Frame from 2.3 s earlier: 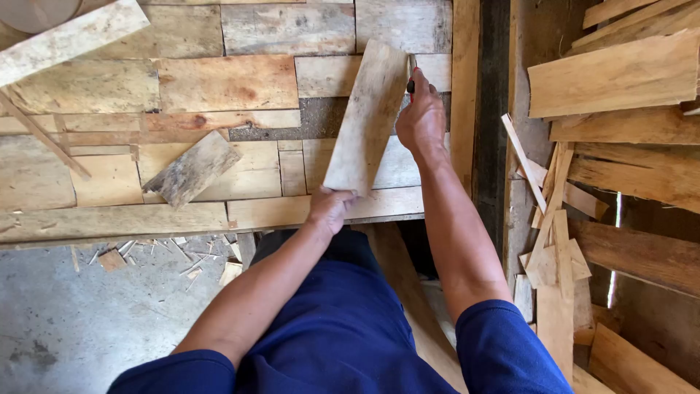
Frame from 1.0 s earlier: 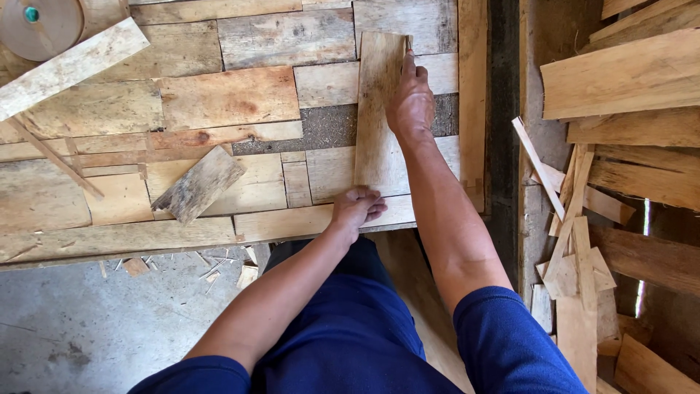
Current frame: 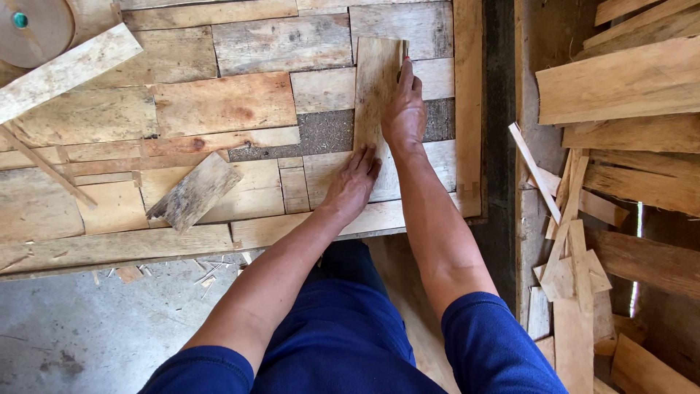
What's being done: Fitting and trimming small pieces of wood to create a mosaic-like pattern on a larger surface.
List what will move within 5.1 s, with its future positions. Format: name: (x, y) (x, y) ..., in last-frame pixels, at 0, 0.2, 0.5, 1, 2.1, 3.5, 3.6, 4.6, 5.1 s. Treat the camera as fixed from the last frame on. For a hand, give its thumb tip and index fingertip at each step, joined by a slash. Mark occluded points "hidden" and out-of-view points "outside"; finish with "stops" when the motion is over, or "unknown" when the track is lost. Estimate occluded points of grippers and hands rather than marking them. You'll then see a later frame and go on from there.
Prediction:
red utility knife: (404, 66) (403, 64) (406, 61) (403, 63) (402, 76) (397, 122) (397, 123) (395, 155) (392, 170)
right hand: (396, 110)/(415, 59) (395, 106)/(412, 56) (395, 104)/(414, 54) (411, 92)/(411, 55) (404, 107)/(409, 70) (390, 151)/(402, 119) (391, 153)/(402, 120) (394, 181)/(401, 152) (393, 194)/(398, 165)

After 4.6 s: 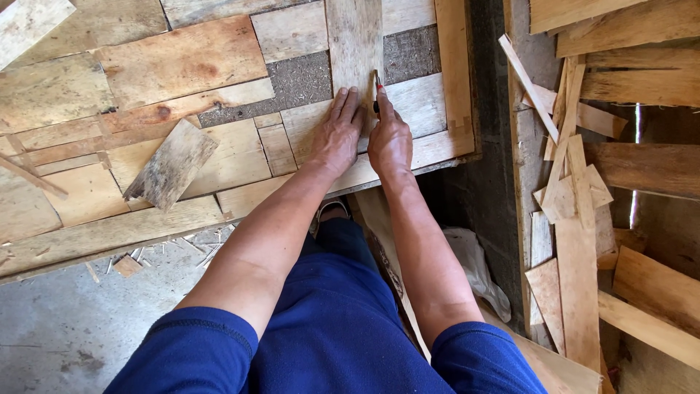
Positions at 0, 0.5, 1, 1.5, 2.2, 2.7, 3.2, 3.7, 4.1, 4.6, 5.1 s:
red utility knife: (377, 95) (376, 111) (379, 127) (378, 145) (376, 155) (376, 161) (394, 135) outside outside outside outside
right hand: (380, 124)/(384, 90) (381, 137)/(383, 105) (381, 155)/(384, 121) (381, 172)/(382, 142) (378, 181)/(381, 152) (380, 183)/(381, 157) (399, 152)/(397, 116) (383, 18)/outside (386, 16)/outside (385, 20)/outside (385, 13)/outside

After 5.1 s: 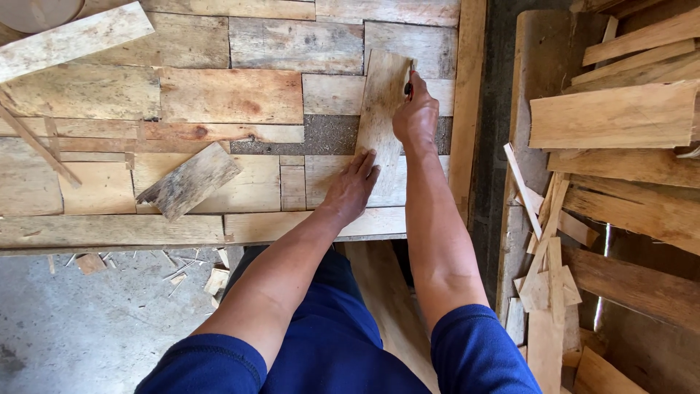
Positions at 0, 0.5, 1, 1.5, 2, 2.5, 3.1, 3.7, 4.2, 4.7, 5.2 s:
long grey-stained veneer piece: (382, 124) (381, 126) (381, 126) (382, 126) (388, 121) (338, 109) (155, 137) (140, 131) (149, 135) (136, 139) (136, 139)
red utility knife: (410, 84) (407, 98) (408, 112) (410, 134) (407, 140) (498, 195) (562, 261) (380, 198) (347, 187) (356, 193) (356, 193)
thin wood offcut strip: hidden hidden hidden hidden (403, 105) (482, 163) (543, 225) (560, 266) stops
short grey wood piece: (410, 49) (410, 49) (410, 49) (410, 49) (410, 49) (410, 49) (410, 49) (410, 49) (410, 49) (410, 49) (429, 61)
long pale wood piece: (378, 96) (378, 96) (378, 96) (378, 96) (378, 96) (378, 96) (378, 96) (378, 96) (378, 96) (384, 111) (390, 106)
left hand: (362, 185)/(376, 165) (360, 187)/(374, 166) (361, 187)/(374, 166) (358, 190)/(375, 167) (384, 161)/(385, 140) (331, 171)/(321, 141) (186, 186)/(125, 163) (163, 176)/(91, 155) (166, 170)/(105, 151) (356, 125)/(354, 96) (378, 96)/(382, 67)
right hand: (412, 103)/(417, 72) (409, 116)/(415, 86) (407, 131)/(417, 97) (399, 148)/(406, 152) (389, 163)/(389, 166) (490, 215)/(499, 212) (550, 277)/(558, 279) (375, 214)/(380, 208) (339, 199)/(356, 178) (448, 101)/(465, 91) (459, 88)/(470, 84)

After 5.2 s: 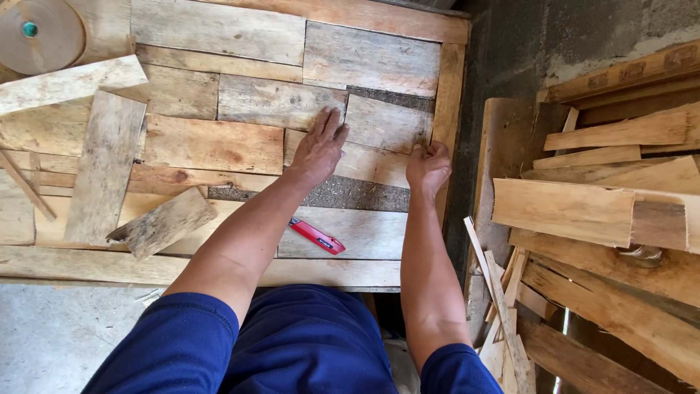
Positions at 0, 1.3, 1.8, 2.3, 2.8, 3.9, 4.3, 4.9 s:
left hand: (341, 150)/(346, 124) (343, 137)/(344, 117) (341, 128)/(344, 112) (341, 127)/(347, 113) (338, 128)/(342, 111) (335, 128)/(340, 123) (340, 125)/(345, 102) (334, 132)/(343, 122)
right hand: (419, 147)/(431, 144) (423, 142)/(427, 136) stops

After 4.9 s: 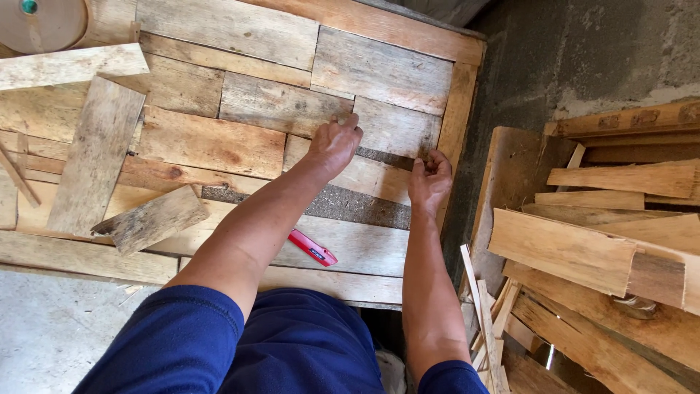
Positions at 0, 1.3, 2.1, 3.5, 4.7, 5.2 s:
left hand: (340, 139)/(351, 131) (334, 138)/(346, 129) (339, 139)/(349, 123) (338, 134)/(350, 124) (266, 135)/(273, 121) (280, 186)/(286, 165)
right hand: (419, 160)/(432, 152) (391, 153)/(399, 97) (393, 156)/(398, 102) (409, 159)/(438, 139) (415, 190)/(439, 168) (381, 202)/(393, 171)

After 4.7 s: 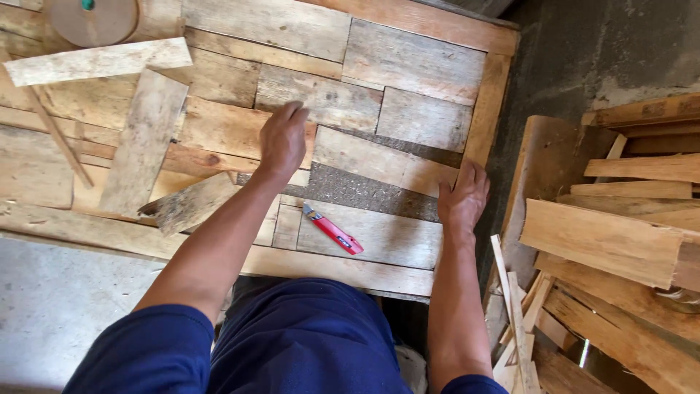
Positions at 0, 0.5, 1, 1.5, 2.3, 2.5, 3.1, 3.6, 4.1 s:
left hand: (298, 122)/(305, 108) (308, 173)/(314, 152) (312, 174)/(315, 153) stops
right hand: (441, 181)/(466, 159) (406, 192)/(419, 161) (407, 181)/(407, 149) (409, 179)/(409, 151) (407, 184)/(408, 157) (415, 180)/(413, 157) (410, 170)/(409, 150) (419, 180)/(422, 156) (425, 187)/(458, 165)

